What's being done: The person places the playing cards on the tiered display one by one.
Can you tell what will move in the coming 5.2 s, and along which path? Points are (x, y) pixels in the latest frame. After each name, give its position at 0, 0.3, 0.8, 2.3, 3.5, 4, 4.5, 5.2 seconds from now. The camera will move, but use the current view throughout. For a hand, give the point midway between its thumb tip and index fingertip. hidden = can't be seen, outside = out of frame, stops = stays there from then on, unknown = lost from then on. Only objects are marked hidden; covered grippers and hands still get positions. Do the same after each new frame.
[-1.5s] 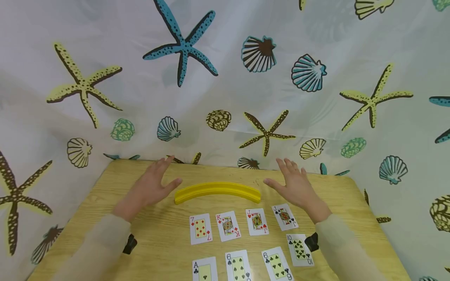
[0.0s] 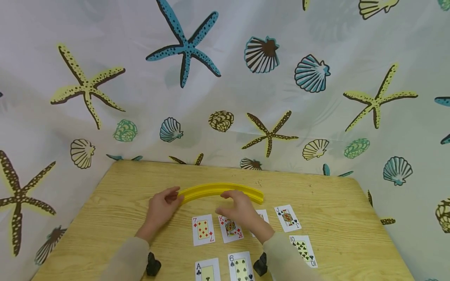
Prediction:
seven of diamonds playing card: (203, 230) (203, 230) (203, 230) (203, 229) (203, 228) (202, 225) (200, 210) (201, 191)
right hand: (208, 196) (203, 202) (198, 210) (198, 216) (199, 213) (200, 204) (198, 194) (197, 178)

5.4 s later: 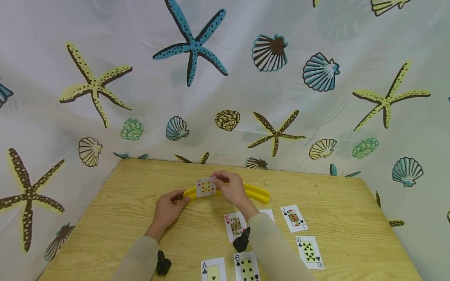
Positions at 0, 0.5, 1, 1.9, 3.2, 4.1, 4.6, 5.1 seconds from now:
seven of diamonds playing card: (206, 187) (203, 183) (201, 181) (196, 181) stops
right hand: (202, 174) (199, 171) (196, 169) (192, 170) (202, 174) (214, 190) (220, 198) (220, 205)

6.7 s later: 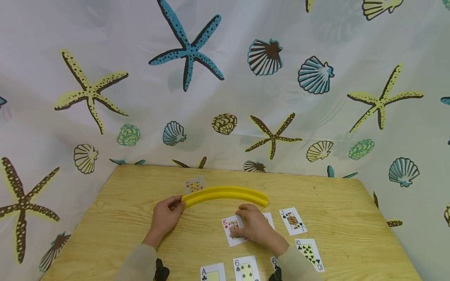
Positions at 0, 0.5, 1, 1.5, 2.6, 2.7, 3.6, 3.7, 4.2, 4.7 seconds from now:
red king playing card: (234, 230) (234, 230) (234, 230) (233, 230) (230, 222) (228, 221) (215, 205) (213, 203) (208, 198) (204, 196)
right hand: (221, 215) (222, 216) (221, 214) (221, 216) (222, 202) (221, 201) (210, 191) (209, 190) (204, 185) (201, 184)

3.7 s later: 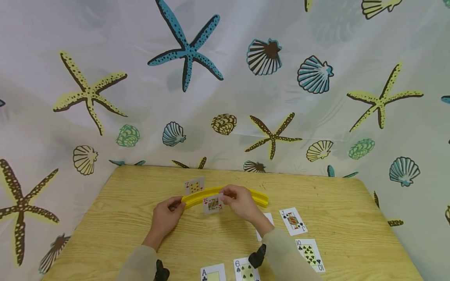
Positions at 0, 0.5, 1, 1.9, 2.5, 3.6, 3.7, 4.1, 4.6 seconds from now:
red king playing card: (213, 204) (208, 198) (204, 196) (199, 193) stops
right hand: (209, 190) (204, 186) (201, 184) (196, 182) (193, 184) (193, 183) (194, 183) (197, 184) (203, 198)

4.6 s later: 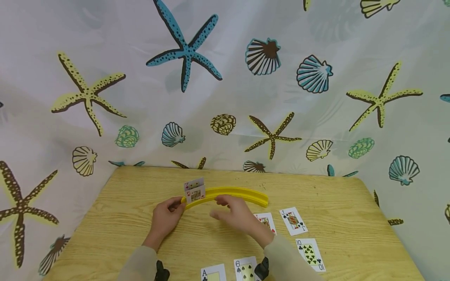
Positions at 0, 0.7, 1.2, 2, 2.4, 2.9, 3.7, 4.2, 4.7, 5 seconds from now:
ace of clubs playing card: (213, 276) (213, 276) (213, 276) (214, 273) (213, 273) (212, 272) (213, 272) (210, 263) (217, 226) (221, 208)
right hand: (202, 198) (203, 233) (205, 253) (207, 255) (207, 255) (209, 254) (208, 256) (206, 239) (215, 207) (216, 194)

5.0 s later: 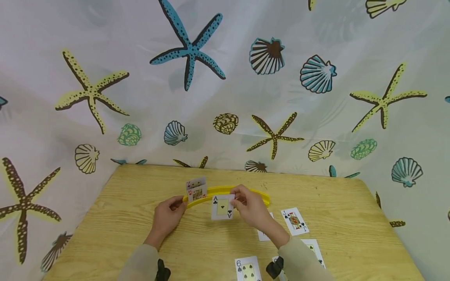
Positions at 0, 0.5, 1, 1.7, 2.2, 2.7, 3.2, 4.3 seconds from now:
ace of clubs playing card: (223, 207) (225, 194) (224, 184) (222, 179) (221, 179) (220, 181) stops
right hand: (218, 193) (219, 182) (217, 174) (215, 170) (213, 170) (213, 171) (212, 171) (217, 173)

